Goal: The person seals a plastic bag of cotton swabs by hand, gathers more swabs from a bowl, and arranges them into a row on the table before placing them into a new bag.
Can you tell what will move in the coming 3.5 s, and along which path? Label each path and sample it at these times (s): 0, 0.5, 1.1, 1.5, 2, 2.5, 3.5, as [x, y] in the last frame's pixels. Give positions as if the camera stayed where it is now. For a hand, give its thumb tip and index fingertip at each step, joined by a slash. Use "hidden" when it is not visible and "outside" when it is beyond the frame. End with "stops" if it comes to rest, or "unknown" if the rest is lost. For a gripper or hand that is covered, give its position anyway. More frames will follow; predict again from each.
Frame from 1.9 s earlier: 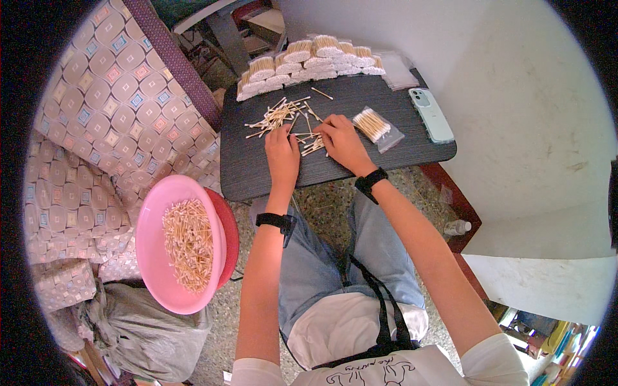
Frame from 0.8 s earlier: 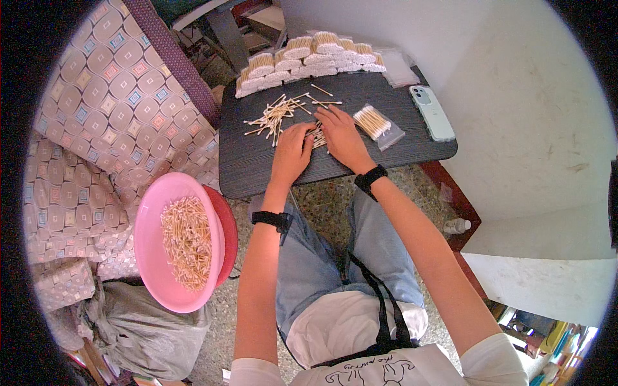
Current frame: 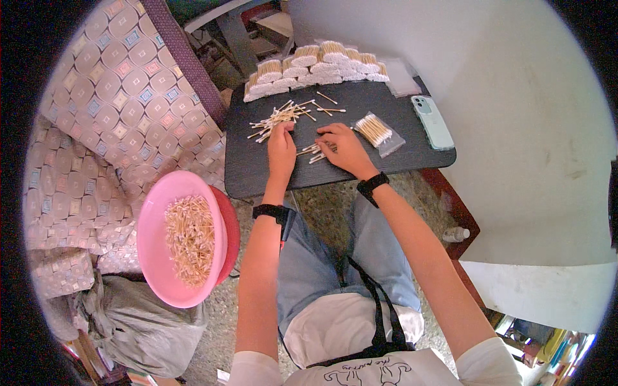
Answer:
small bunch of cotton swabs: [315, 152] [313, 154] [317, 153] [316, 152] [318, 153] [321, 149] [330, 149]
left hand: [286, 129]/[291, 124] [279, 315]/[291, 286] outside [379, 333]/[392, 324] [287, 155]/[290, 142] [322, 157]/[314, 135] [324, 155]/[320, 134]
right hand: [321, 144]/[318, 140] [324, 144]/[322, 141] [324, 144]/[321, 142] [326, 143]/[322, 141] [324, 142]/[322, 140] [324, 141]/[320, 134] [339, 147]/[329, 135]

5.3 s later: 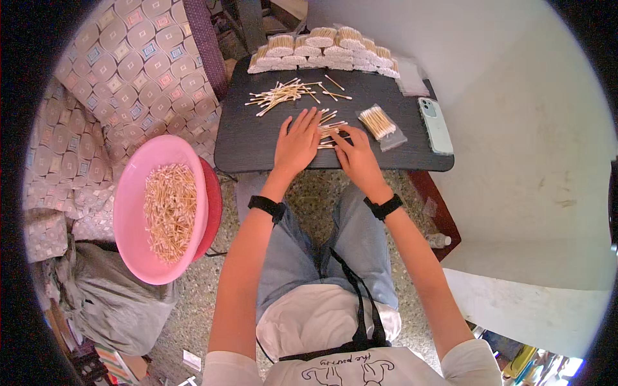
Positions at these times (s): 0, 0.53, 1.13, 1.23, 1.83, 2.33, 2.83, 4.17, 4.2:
left hand: [318, 132]/[318, 113] [314, 128]/[314, 110] [315, 133]/[311, 124] [316, 133]/[311, 122] [320, 134]/[311, 112] [319, 133]/[315, 112] [314, 129]/[310, 111] [313, 138]/[304, 115] [313, 138]/[304, 115]
right hand: [338, 149]/[333, 133] [336, 150]/[333, 130] [331, 134]/[332, 117] [331, 134]/[331, 118] [330, 137]/[328, 118] [327, 121]/[332, 101] [330, 122]/[323, 106] [333, 141]/[334, 121] [332, 141]/[334, 121]

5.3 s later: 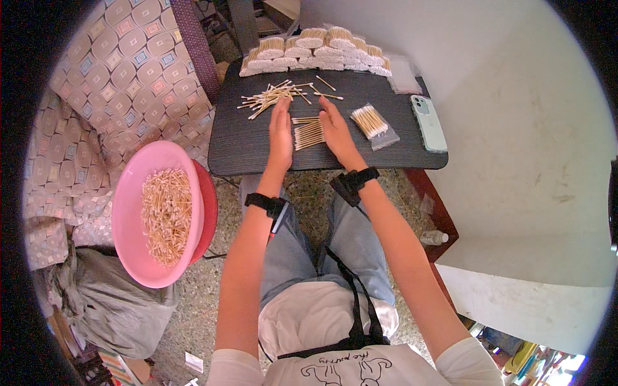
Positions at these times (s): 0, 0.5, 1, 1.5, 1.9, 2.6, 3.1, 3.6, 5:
small bunch of cotton swabs: [308, 132] [303, 134] [301, 134] [306, 136] [306, 135] [305, 136] [303, 136] [297, 137] [310, 146]
left hand: [277, 108]/[282, 96] [272, 109]/[276, 97] [282, 109]/[285, 98] [305, 145]/[302, 122] [301, 138]/[299, 129] [299, 137]/[296, 132] [299, 138]/[295, 133] [294, 140]/[291, 136] [313, 125]/[312, 139]
right hand: [317, 112]/[317, 99] [314, 112]/[313, 99] [310, 115]/[311, 99] [312, 143]/[307, 120] [313, 141]/[306, 126] [311, 137]/[310, 129] [311, 138]/[309, 130] [305, 140]/[305, 134] [307, 152]/[309, 149]

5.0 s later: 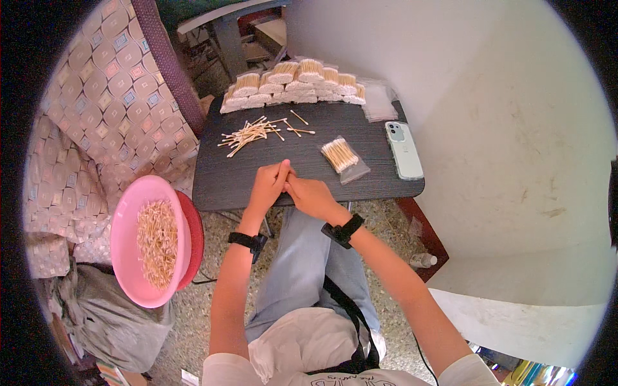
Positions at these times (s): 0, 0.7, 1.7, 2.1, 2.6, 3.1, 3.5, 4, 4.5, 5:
small bunch of cotton swabs: [287, 180] [313, 201] [352, 185] [354, 187] [355, 182] [357, 180] [355, 178] [361, 183] [356, 178] hidden
clear plastic bag of cotton swabs: [344, 158] [344, 158] [339, 167] [340, 174] [339, 170] stops
left hand: [288, 161]/[290, 173] [316, 186]/[304, 191] [341, 183]/[338, 181] [353, 197]/[348, 169] [348, 180]/[349, 166] [351, 185]/[356, 168] [347, 188]/[353, 171] [350, 188]/[353, 173] [348, 190]/[354, 172] [360, 189]/[352, 165]
right hand: [284, 186]/[287, 182] [309, 198]/[309, 214] [359, 189]/[359, 200] [359, 190]/[360, 199] [357, 184]/[358, 194] [355, 183]/[357, 189] [355, 181]/[361, 182] [361, 187]/[367, 179] [356, 182]/[359, 175] [359, 179]/[358, 175]

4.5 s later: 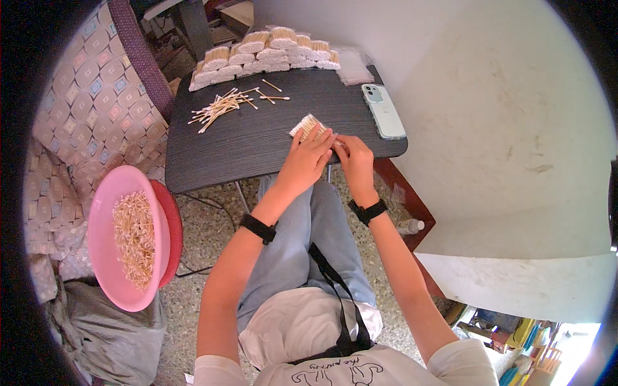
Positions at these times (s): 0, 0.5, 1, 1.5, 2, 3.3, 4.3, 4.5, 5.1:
clear plastic bag of cotton swabs: [313, 132] [315, 133] [314, 132] [314, 133] [315, 132] [311, 133] [321, 147] [317, 153] [309, 150]
left hand: [329, 154]/[333, 136] [341, 153]/[331, 129] [330, 142]/[326, 120] [329, 146]/[327, 125] [320, 145]/[327, 120] [316, 150]/[318, 131] [304, 145]/[301, 123] [306, 149]/[308, 134] [299, 140]/[305, 134]
right hand: [337, 145]/[340, 138] [339, 143]/[338, 139] [340, 146]/[342, 146] [339, 148]/[341, 148] [338, 151]/[341, 150] [325, 143]/[335, 137] [336, 129]/[328, 131] [331, 129]/[323, 132] [322, 142]/[318, 127]

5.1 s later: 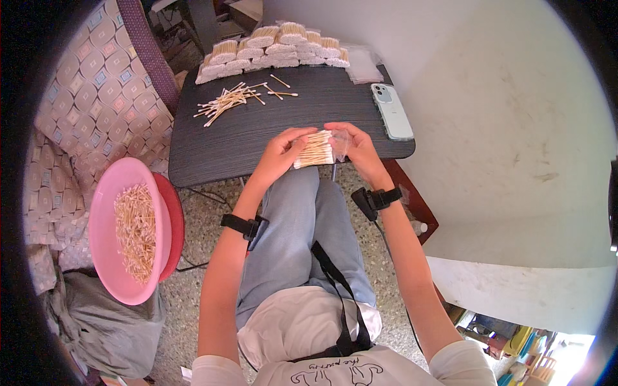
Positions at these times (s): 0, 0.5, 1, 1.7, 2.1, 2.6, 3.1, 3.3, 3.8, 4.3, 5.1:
clear plastic bag of cotton swabs: [318, 149] [319, 150] [307, 132] [300, 139] [302, 141] [304, 140] [299, 142] [299, 142] [293, 142] [299, 146] [331, 129]
left hand: [307, 138]/[314, 131] [309, 142]/[315, 131] [302, 134]/[302, 125] [293, 132]/[292, 132] [295, 133]/[293, 137] [300, 132]/[297, 135] [286, 129]/[297, 121] [285, 126]/[295, 128] [276, 118]/[283, 123] [292, 135]/[293, 135] [267, 142]/[262, 128]
right hand: [331, 140]/[327, 125] [326, 138]/[323, 131] [337, 127]/[327, 118] [303, 131]/[301, 124] [303, 133]/[298, 129] [303, 130]/[299, 129] [307, 129]/[299, 129] [306, 126]/[300, 130] [314, 119]/[308, 125] [305, 131]/[302, 134] [352, 117]/[361, 108]

